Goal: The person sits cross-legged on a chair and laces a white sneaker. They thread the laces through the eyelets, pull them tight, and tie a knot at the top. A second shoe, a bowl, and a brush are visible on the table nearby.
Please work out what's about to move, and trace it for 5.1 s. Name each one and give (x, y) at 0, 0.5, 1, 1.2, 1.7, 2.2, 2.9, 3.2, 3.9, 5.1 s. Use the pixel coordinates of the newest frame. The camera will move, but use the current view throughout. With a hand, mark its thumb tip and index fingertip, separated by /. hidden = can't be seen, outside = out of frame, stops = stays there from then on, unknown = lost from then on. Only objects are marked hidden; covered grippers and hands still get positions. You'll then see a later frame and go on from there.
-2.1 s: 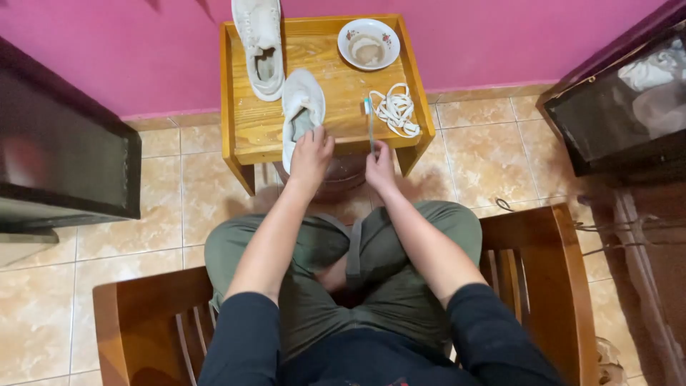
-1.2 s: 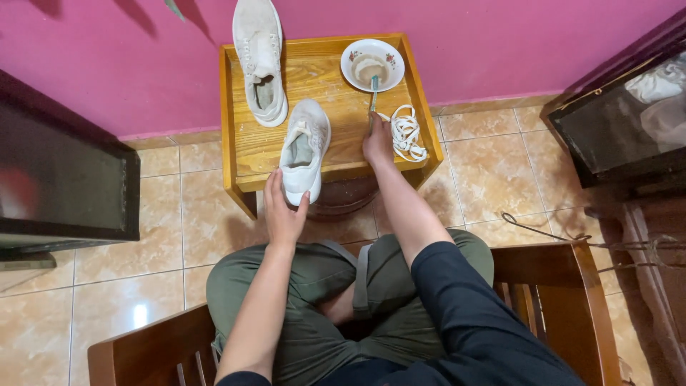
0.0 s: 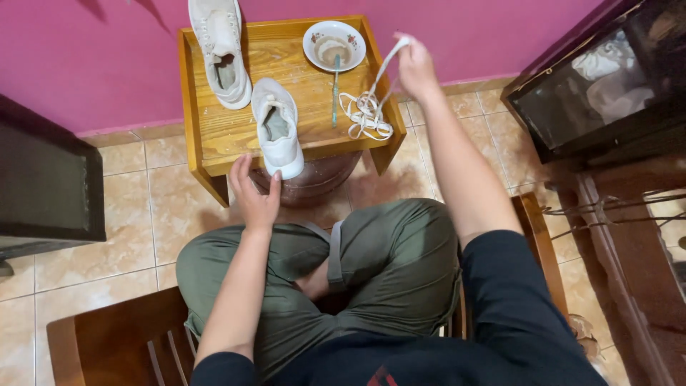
white sneaker: (277, 125) (277, 125) (277, 125) (277, 125) (277, 125) (281, 124) (284, 137) (283, 138) (277, 134) (281, 144)
white shoelace: (375, 88) (377, 107) (384, 168) (377, 199) (362, 223) (369, 217) (382, 223) (372, 213) (329, 172) (332, 160)
left hand: (276, 172)/(249, 155) (330, 172)/(322, 158) (319, 206)/(311, 229) (288, 214)/(259, 240) (348, 203)/(335, 211) (293, 177)/(290, 172) (298, 190)/(296, 182) (299, 201)/(293, 185) (306, 174)/(285, 171) (274, 162)/(281, 136)

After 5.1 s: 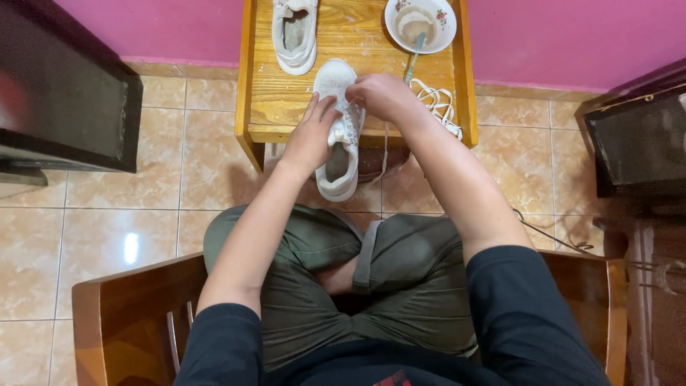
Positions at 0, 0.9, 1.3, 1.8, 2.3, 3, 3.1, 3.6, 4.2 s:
white shoelace: (386, 155) (382, 155) (380, 155) (374, 157) (370, 155) (328, 180) (331, 182) (335, 175) (369, 138)
left hand: (324, 144)/(339, 117) (326, 143)/(340, 117) (331, 143)/(341, 116) (330, 136)/(340, 108) (338, 125)/(335, 113) (333, 129)/(334, 109) (334, 136)/(333, 110) (331, 157)/(339, 119) (334, 164)/(341, 122)
right hand: (357, 102)/(350, 102) (349, 104)/(350, 100) (352, 110)/(352, 109) (346, 110)/(352, 109) (352, 110)/(350, 107) (300, 308)/(293, 307) (297, 312)/(292, 312) (353, 199)/(344, 192) (417, 128)/(418, 130)

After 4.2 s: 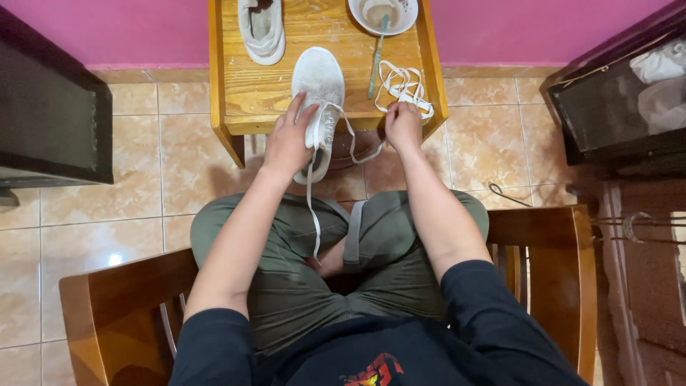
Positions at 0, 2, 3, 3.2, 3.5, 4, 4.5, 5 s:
white sneaker: (319, 113) (321, 115) (316, 120) (319, 117) (321, 114) (312, 128) (376, 105) (399, 100)
white shoelace: (345, 123) hidden (332, 104) (337, 99) (339, 94) (329, 105) (223, 111) (241, 131)
left hand: (313, 149)/(315, 107) (315, 137)/(306, 112) (326, 106)/(298, 74) (324, 107)/(299, 82) (321, 122)/(296, 88) (271, 70)/(272, 44) outside unknown

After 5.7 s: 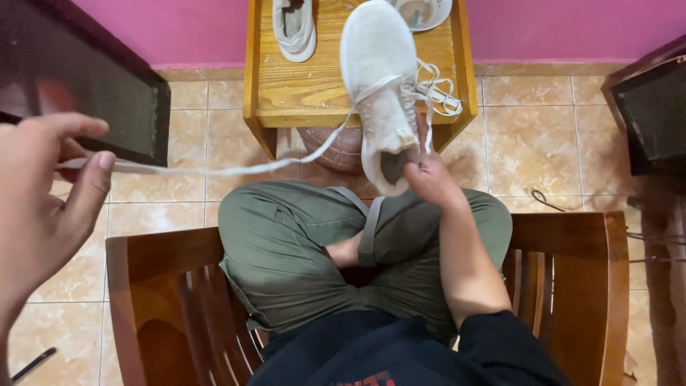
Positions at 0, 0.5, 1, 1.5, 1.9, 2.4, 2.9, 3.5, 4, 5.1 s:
white sneaker: (382, 99) (359, 118) (345, 154) (352, 197) (343, 218) (338, 232) (345, 243) (337, 243) (327, 252) (316, 250)
white shoelace: (289, 162) (262, 144) (239, 130) (316, 110) (345, 162) (355, 248) (366, 247) (345, 250) (330, 218) (314, 260)
right hand: (410, 165)/(406, 129) (396, 172)/(392, 123) (389, 196)/(375, 170) (391, 244)/(382, 198) (379, 267)/(365, 236) (371, 294)/(359, 256) (373, 308)/(362, 276) (369, 305)/(358, 263) (364, 315)/(353, 293) (359, 313)/(345, 273)

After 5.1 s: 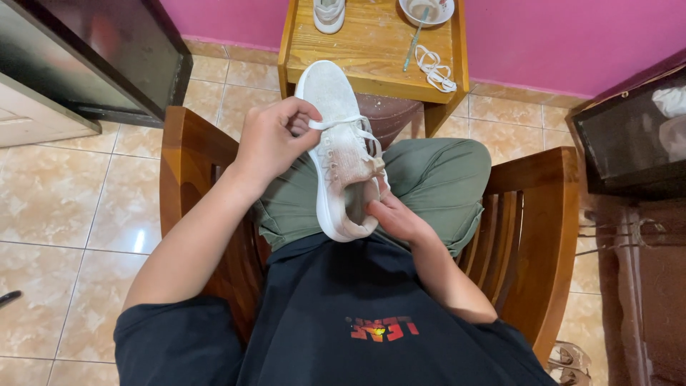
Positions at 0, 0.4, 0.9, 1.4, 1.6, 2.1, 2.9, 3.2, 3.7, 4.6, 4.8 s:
white sneaker: (339, 150) (338, 151) (353, 118) (361, 63) (362, 60) (367, 62) (374, 54) (374, 53) (375, 49) (375, 27) (376, 28)
white shoelace: (352, 120) (348, 120) (364, 95) (377, 63) (378, 62) (383, 66) (384, 66) (382, 68) (391, 56) (387, 67) (392, 59)
left hand: (314, 133)/(315, 121) (313, 133)/(314, 121) (334, 100)/(336, 90) (340, 53)/(343, 45) (340, 53)/(344, 46) (353, 57)/(355, 50) (357, 53)/(355, 42) (352, 57)/(344, 44) (355, 51)/(357, 34) (366, 75)/(366, 52) (364, 57)/(368, 46)
right hand: (368, 207)/(358, 178) (368, 205)/(356, 179) (365, 173)/(366, 139) (359, 104)/(375, 80) (362, 100)/(374, 80) (366, 100)/(379, 81) (368, 92)/(383, 73) (370, 89)/(382, 72) (376, 80)/(384, 68) (374, 83)/(386, 73) (403, 63)/(418, 45)

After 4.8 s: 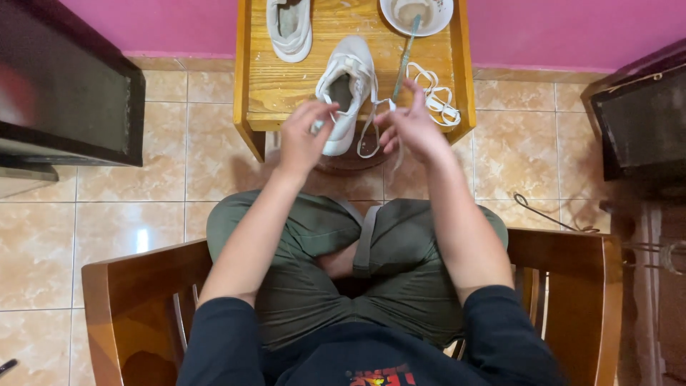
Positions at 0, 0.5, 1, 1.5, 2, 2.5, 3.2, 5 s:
white shoelace: (373, 113) (382, 100) (376, 91) (348, 84) (361, 69) (374, 72) (354, 53) (327, 180)
left hand: (336, 115)/(339, 106) (366, 48)/(371, 35) (355, 37)/(349, 31) (344, 9)/(338, 14) (359, 23)/(354, 6) (358, 8)/outside (357, 10)/outside outside
right hand: (387, 115)/(405, 84) (397, 31)/(387, 32) (393, 15)/(366, 39) (331, 95)/(345, 108) (375, 48)/(358, 61) (378, 21)/(376, 44) (365, 31)/(362, 54) (311, 116)/(318, 103)

